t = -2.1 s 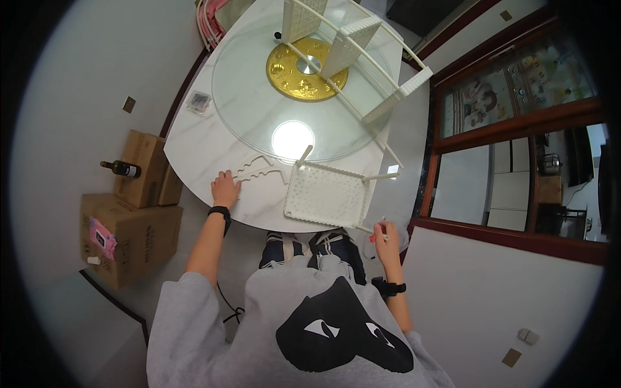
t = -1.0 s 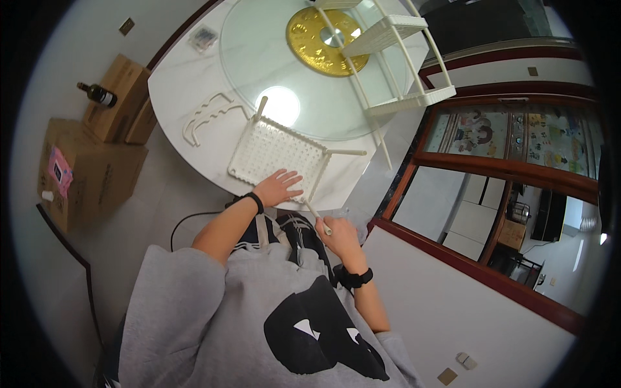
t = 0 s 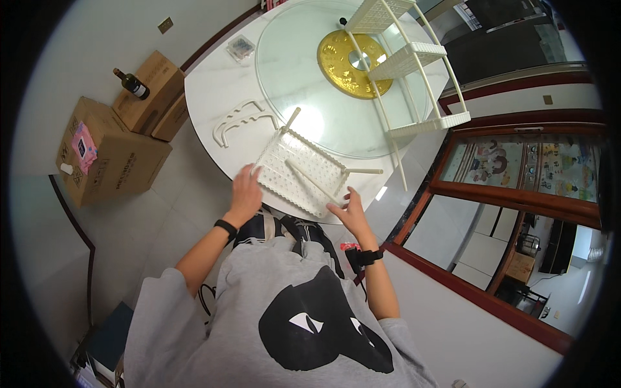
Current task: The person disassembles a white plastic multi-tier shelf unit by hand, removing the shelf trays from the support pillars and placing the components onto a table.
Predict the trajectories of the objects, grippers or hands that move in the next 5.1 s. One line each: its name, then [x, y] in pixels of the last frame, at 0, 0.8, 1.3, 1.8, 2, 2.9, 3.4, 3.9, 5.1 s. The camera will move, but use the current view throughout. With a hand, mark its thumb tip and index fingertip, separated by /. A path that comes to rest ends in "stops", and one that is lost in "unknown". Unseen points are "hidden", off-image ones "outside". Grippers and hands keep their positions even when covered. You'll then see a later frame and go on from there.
white plastic support rod: [364, 171] [361, 172] [358, 188] [357, 199] [360, 200] [366, 194] [371, 194] [375, 193] [324, 182]
left hand: [258, 189]/[260, 169] [298, 180]/[305, 170] [343, 190]/[336, 176] [343, 195]/[338, 179] [346, 196]/[342, 180] [346, 198]/[341, 181] [347, 199]/[341, 182] [350, 195]/[342, 180] [284, 138]/[282, 126]
right hand: [334, 202]/[346, 191] [368, 168]/[375, 168] [370, 180]/[373, 189] [365, 199]/[372, 209] [367, 203]/[375, 210] [379, 197]/[381, 205] [378, 196]/[388, 201] [380, 193]/[391, 195] [330, 217]/[328, 202]

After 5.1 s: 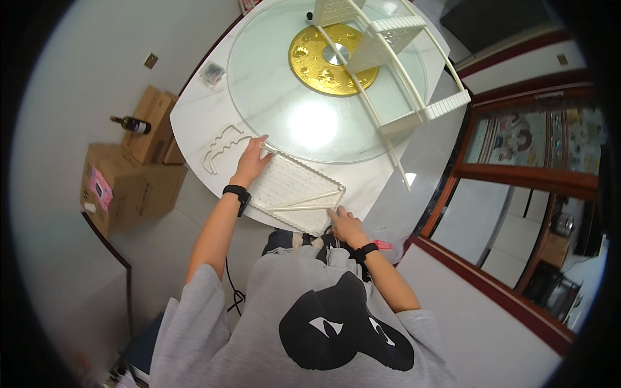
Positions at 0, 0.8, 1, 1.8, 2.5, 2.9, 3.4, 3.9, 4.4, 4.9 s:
white perforated shelf tray: [294, 192] [313, 187] [310, 188] [306, 188] [317, 188] [309, 194] stops
white plastic support rod: [265, 147] [272, 162] [241, 145] [228, 153] [276, 181] [296, 189] [311, 171] stops
white plastic support rod: [399, 168] [399, 168] [399, 168] [399, 168] [399, 168] [392, 151] [379, 138] [382, 140] [382, 158] [380, 160]
white multi-tier shelf unit: [382, 45] [382, 45] [382, 45] [382, 45] [382, 45] [378, 41] [366, 81] [373, 42] [376, 57] [373, 59]
white perforated shelf tray: [425, 113] [425, 113] [425, 113] [425, 113] [425, 113] [425, 107] [412, 103] [420, 111] [426, 129] [425, 132]
left hand: [270, 157]/[267, 145] [291, 188]/[302, 177] [270, 165]/[271, 157] [259, 165]/[253, 166] [295, 196]/[306, 179] [292, 194]/[298, 182] [324, 221]/[321, 218] [330, 223]/[328, 224] [418, 346]/[416, 331] [460, 385]/[446, 364]
right hand: [335, 227]/[332, 210] [348, 204]/[361, 189] [348, 201]/[358, 188] [348, 195]/[354, 190] [357, 197]/[367, 191] [395, 171]/[398, 163] [378, 139]/[381, 128] [378, 138]/[379, 139] [380, 155]/[382, 157] [379, 156]/[381, 159]

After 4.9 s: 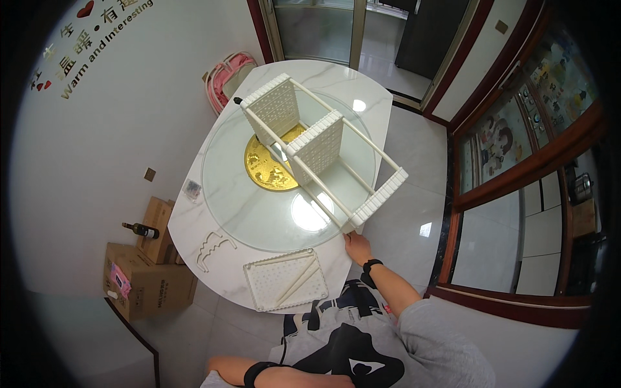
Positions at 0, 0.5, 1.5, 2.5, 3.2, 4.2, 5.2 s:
white plastic support rod: [347, 238] [347, 238] [349, 237] [342, 232] [358, 256] [364, 279] [319, 280]
white multi-tier shelf unit: [316, 147] [317, 147] [318, 147] [318, 135] [325, 137] [310, 197] [283, 181]
white perforated shelf tray: [376, 201] [376, 200] [376, 200] [372, 189] [378, 198] [382, 236] [345, 220]
left hand: outside outside outside [314, 292]/[315, 290] [338, 237]/[327, 223] [344, 287]/[336, 271] [287, 256]/[286, 239]
right hand: [345, 234]/[350, 236] [345, 234]/[349, 236] [345, 234]/[350, 235] [338, 230]/[343, 233] [340, 234]/[334, 240] [354, 280]/[357, 282] [291, 295]/[284, 287]

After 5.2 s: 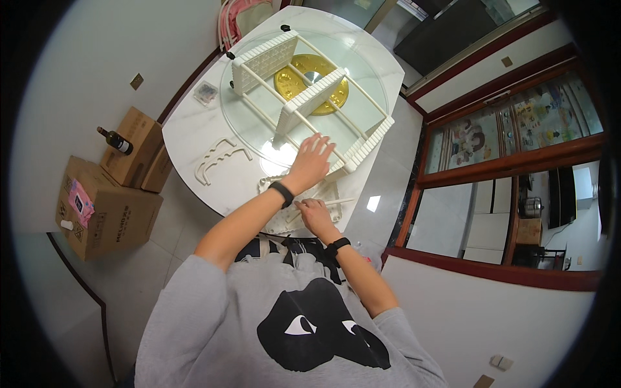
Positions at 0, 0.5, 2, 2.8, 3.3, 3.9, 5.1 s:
white plastic support rod: [330, 203] [309, 193] hidden hidden hidden hidden hidden
white multi-tier shelf unit: [309, 104] [304, 104] [308, 126] [281, 120] [283, 122] [233, 227] [227, 292]
white perforated shelf tray: [362, 150] [357, 151] [378, 161] [392, 168] [408, 186] [343, 246] [325, 278]
left hand: [326, 165]/[330, 147] [196, 220]/[197, 217] [392, 205]/[381, 194] [374, 237]/[365, 227] [373, 217]/[367, 204] [342, 314]/[312, 288] [325, 362]/[311, 352]
right hand: [304, 215]/[297, 206] [337, 210]/[345, 194] [390, 165]/[370, 161] [425, 136]/[407, 134] [454, 145]/[438, 139] [350, 283]/[343, 247] [313, 350]/[323, 344]

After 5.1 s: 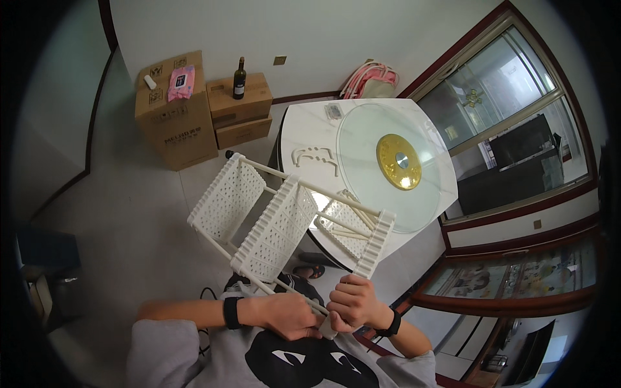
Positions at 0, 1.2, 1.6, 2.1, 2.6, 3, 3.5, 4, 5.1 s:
white multi-tier shelf unit: [277, 231] [259, 218] [258, 220] [251, 231] [271, 225] [282, 206] [285, 199] [280, 203] [251, 271]
white perforated shelf tray: [365, 267] [338, 228] [344, 253] [341, 243] [370, 266] [388, 269] [401, 254] [367, 273] [265, 214]
left hand: [319, 339]/[309, 325] [332, 197]/[313, 199] [323, 291]/[311, 280] [315, 305]/[307, 294] [310, 308]/[295, 291] [319, 270]/[305, 253] [314, 247]/[302, 230] [322, 256]/[305, 242] [183, 168]/[192, 186]
right hand: [332, 311]/[343, 309] [300, 291]/[306, 286] [323, 268]/[328, 248] [322, 285]/[331, 281] [367, 298]/[367, 292] [441, 243]/[419, 253] [459, 213]/[441, 224] [399, 253]/[392, 261] [321, 259]/[316, 237]

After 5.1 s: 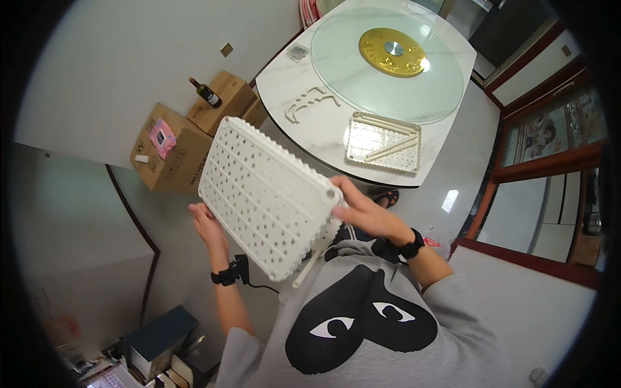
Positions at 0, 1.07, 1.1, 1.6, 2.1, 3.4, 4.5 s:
white multi-tier shelf unit: [323, 238] [307, 185] [307, 186] [282, 201] [297, 189] stops
white perforated shelf tray: [269, 197] [267, 196] [268, 196] [237, 208] [228, 193] [403, 86] [411, 118]
left hand: [189, 207]/[207, 213] [217, 198]/[218, 191] [218, 199]/[222, 192] [193, 228]/[203, 212] [185, 215]/[197, 200] [328, 206]/[321, 202] [305, 222]/[307, 228]
right hand: [334, 212]/[325, 190] [323, 235]/[311, 221] [322, 235]/[311, 221] [300, 260]/[284, 251] [292, 233]/[304, 239] [424, 110]/[429, 107] [423, 133]/[414, 119]

